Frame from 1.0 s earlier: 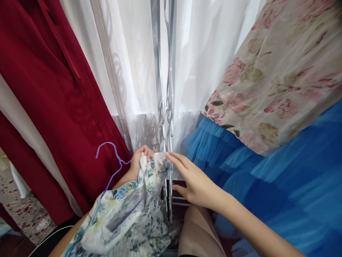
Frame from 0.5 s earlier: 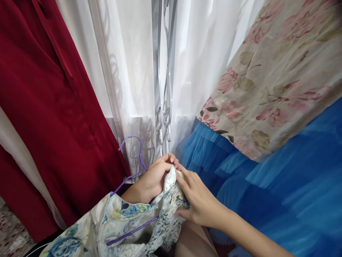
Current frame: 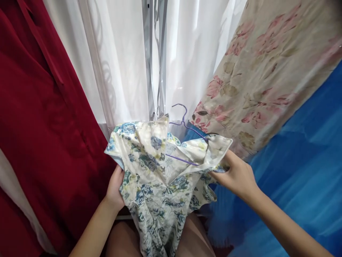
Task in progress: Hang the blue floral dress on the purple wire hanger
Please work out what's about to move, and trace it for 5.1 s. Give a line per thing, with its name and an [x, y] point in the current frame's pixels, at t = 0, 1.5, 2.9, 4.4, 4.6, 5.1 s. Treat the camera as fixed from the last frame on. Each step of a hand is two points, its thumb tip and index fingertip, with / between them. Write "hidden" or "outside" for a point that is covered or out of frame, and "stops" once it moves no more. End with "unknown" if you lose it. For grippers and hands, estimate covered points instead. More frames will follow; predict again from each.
blue floral dress: [160, 182] [156, 193] [165, 185] [172, 183] [181, 180] [186, 180]
purple wire hanger: [182, 141] [164, 147] stops
right hand: [209, 167]/[211, 149] [163, 215]/[170, 228] [170, 152]/[169, 160] [174, 185]/[180, 195] [183, 194]/[182, 191] [193, 168]/[188, 167]

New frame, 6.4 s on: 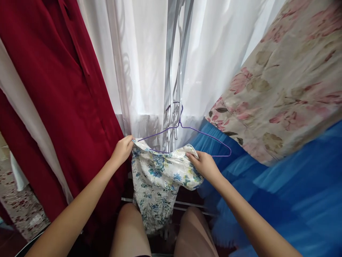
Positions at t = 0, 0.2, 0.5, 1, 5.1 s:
blue floral dress: [160, 178] [164, 181] [167, 186] [160, 181] [158, 178]
purple wire hanger: [179, 138] [182, 141] [182, 143] [181, 143] [172, 140]
left hand: [133, 142]/[136, 145] [134, 142]/[138, 145] [139, 137]/[143, 138] [135, 134]/[140, 133] unknown
right hand: [187, 154]/[190, 162] [188, 157]/[192, 165] [185, 161]/[192, 171] [186, 162]/[194, 173] [170, 197]/[173, 208]

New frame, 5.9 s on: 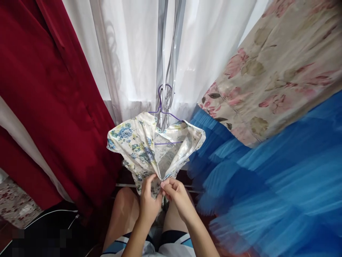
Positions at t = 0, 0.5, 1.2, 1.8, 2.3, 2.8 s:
blue floral dress: [152, 153] [158, 154] [161, 160] [170, 168] [168, 196] [177, 169]
purple wire hanger: [163, 125] [163, 125] [163, 125] [163, 125] [163, 125] [156, 123]
left hand: [155, 186]/[152, 177] [163, 190]/[163, 196] [160, 126]/[159, 131] [137, 148]/[136, 154] [170, 175]/[174, 173] [157, 175]/[157, 173]
right hand: [162, 182]/[165, 190] [165, 128]/[166, 135] [162, 140]/[165, 144] [182, 169]/[182, 173] [169, 184]/[166, 184] [191, 124]/[191, 126]

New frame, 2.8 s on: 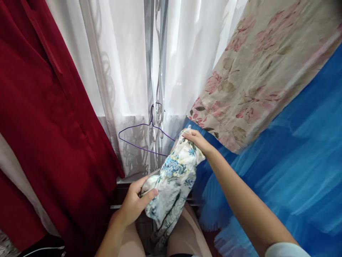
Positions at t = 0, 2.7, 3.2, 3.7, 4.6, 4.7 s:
blue floral dress: [174, 182] [165, 190] [160, 180] [159, 179] [169, 168] [166, 168]
purple wire hanger: [151, 137] [182, 147] [165, 140] [167, 137] stops
right hand: [182, 136]/[183, 139] [216, 177]/[215, 170] [205, 158]/[200, 143] [171, 208]/[163, 209] [166, 192]/[168, 200] [169, 172]/[170, 178]

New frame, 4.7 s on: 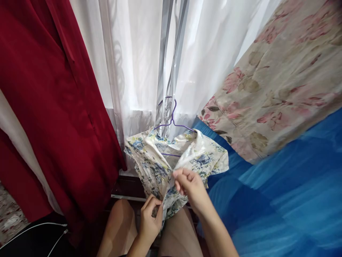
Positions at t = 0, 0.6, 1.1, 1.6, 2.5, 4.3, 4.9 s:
blue floral dress: [168, 168] [169, 170] [167, 162] [183, 164] [187, 169] [182, 225] [151, 178]
left hand: [160, 204]/[161, 210] [159, 161]/[162, 148] [129, 127]/[128, 126] [141, 160]/[142, 162] [168, 190]/[171, 192] [131, 195]/[126, 200] [129, 134]/[134, 131]
right hand: [171, 173]/[171, 179] [175, 152]/[174, 158] [172, 163]/[172, 170] [191, 180]/[189, 185] [177, 189]/[178, 198] [258, 253]/[207, 197] [181, 153]/[182, 158]

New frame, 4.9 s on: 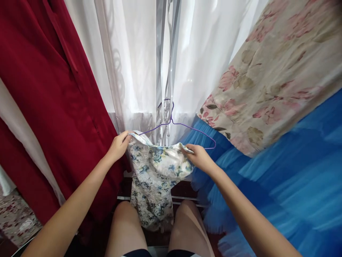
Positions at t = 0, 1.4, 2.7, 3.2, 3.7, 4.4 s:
blue floral dress: [156, 175] [174, 173] hidden hidden [149, 174] [156, 164]
purple wire hanger: [172, 134] [172, 131] hidden hidden [161, 136] [161, 136]
left hand: [133, 135]/[137, 133] [139, 141]/[140, 136] unknown
right hand: [182, 150]/[184, 155] [219, 139]/[205, 147] [213, 237]/[200, 200] [173, 207]/[171, 194] [163, 187]/[165, 195] [159, 194]/[159, 202]

